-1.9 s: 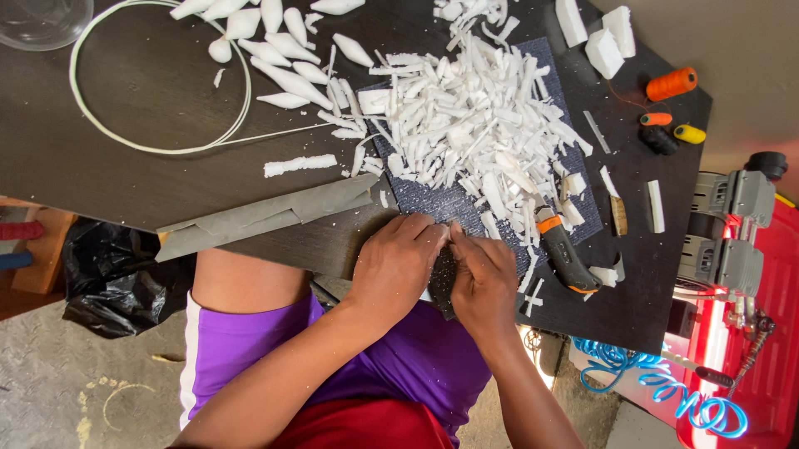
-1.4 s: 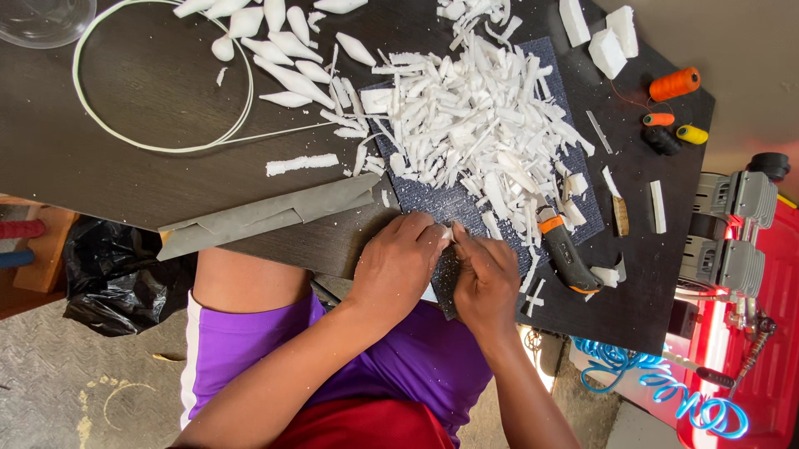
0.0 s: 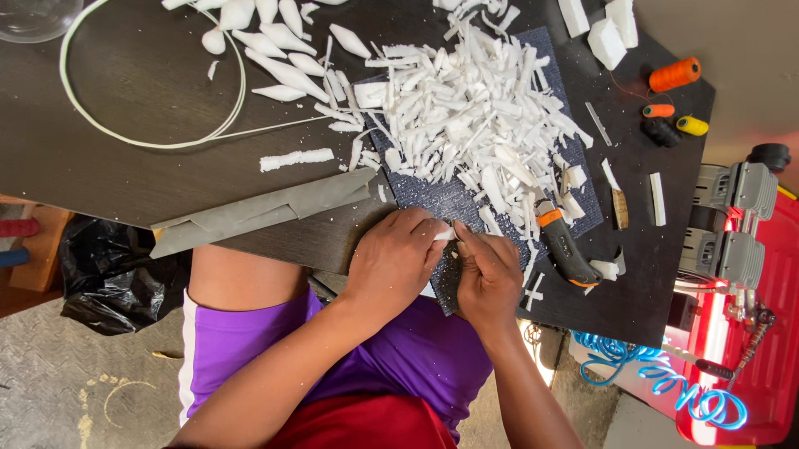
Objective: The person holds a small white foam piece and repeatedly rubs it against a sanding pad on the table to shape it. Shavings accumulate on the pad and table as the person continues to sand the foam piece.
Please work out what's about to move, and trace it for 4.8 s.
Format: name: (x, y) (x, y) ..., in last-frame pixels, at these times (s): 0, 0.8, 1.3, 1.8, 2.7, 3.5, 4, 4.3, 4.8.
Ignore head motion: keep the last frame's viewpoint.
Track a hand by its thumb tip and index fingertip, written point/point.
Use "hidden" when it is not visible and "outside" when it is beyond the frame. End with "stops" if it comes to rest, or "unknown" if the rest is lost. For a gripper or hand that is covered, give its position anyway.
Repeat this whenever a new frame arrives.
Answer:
white spindle-shaped foam piece: (444, 234) (458, 241) (464, 238) (480, 254) (484, 263) (474, 276) (473, 263) (466, 247) (473, 239)
small folded gray-brown sandpaper piece: (454, 227) (488, 236) (507, 232) (499, 233) (493, 233) stops
left hand: (439, 242)/(440, 230) (448, 241)/(455, 228) (460, 251)/(461, 227) (482, 268)/(485, 243) (473, 273)/(491, 242) (472, 300)/(486, 250) (477, 288)/(479, 241) (476, 268)/(470, 246) (470, 262)/(466, 222)
right hand: (467, 244)/(459, 225) (498, 248)/(492, 230) (511, 249)/(501, 243) (504, 249)/(498, 245) (501, 249)/(498, 242) (495, 247)/(491, 241) stops

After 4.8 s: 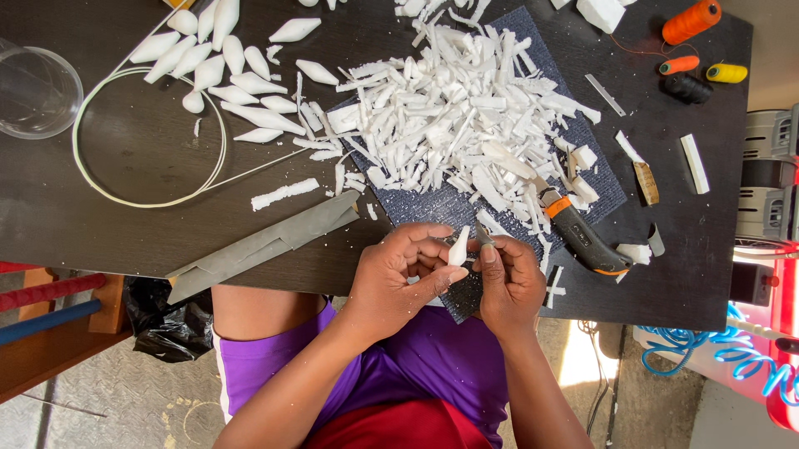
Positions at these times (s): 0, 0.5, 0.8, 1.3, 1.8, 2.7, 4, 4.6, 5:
white spindle-shaped foam piece: (458, 248) (455, 247) (454, 251) (444, 258) (440, 245) (444, 235) (436, 228) hidden hidden
small folded gray-brown sandpaper piece: (483, 236) (486, 240) (485, 237) (483, 231) (488, 235) (454, 232) hidden hidden hidden
left hand: (458, 272)/(450, 231) (451, 261)/(446, 230) (453, 260)/(448, 234) (445, 264)/(443, 247) (441, 255)/(445, 226) (440, 242)/(437, 228) (437, 240)/(432, 237) (436, 239)/(430, 239) (430, 235)/(423, 239)
right hand: (490, 250)/(487, 245) (489, 249)/(487, 235) (489, 248)/(489, 233) (489, 246)/(486, 232) (490, 246)/(493, 234) (458, 242)/(457, 225) (453, 244)/(447, 244) (457, 238)/(449, 233) (457, 243)/(444, 242)

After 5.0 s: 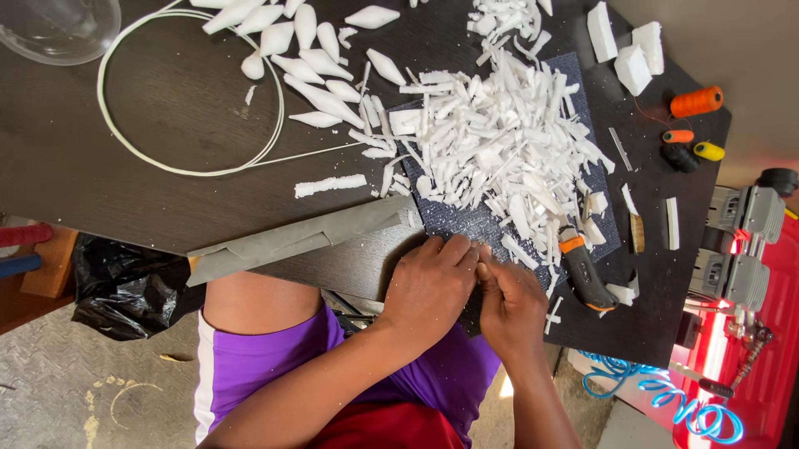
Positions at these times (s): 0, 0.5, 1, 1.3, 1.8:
right hand: (489, 262)/(477, 259) (491, 261)/(477, 259) (491, 261)/(480, 259) (495, 269)/(481, 265) (513, 269)/(505, 252)

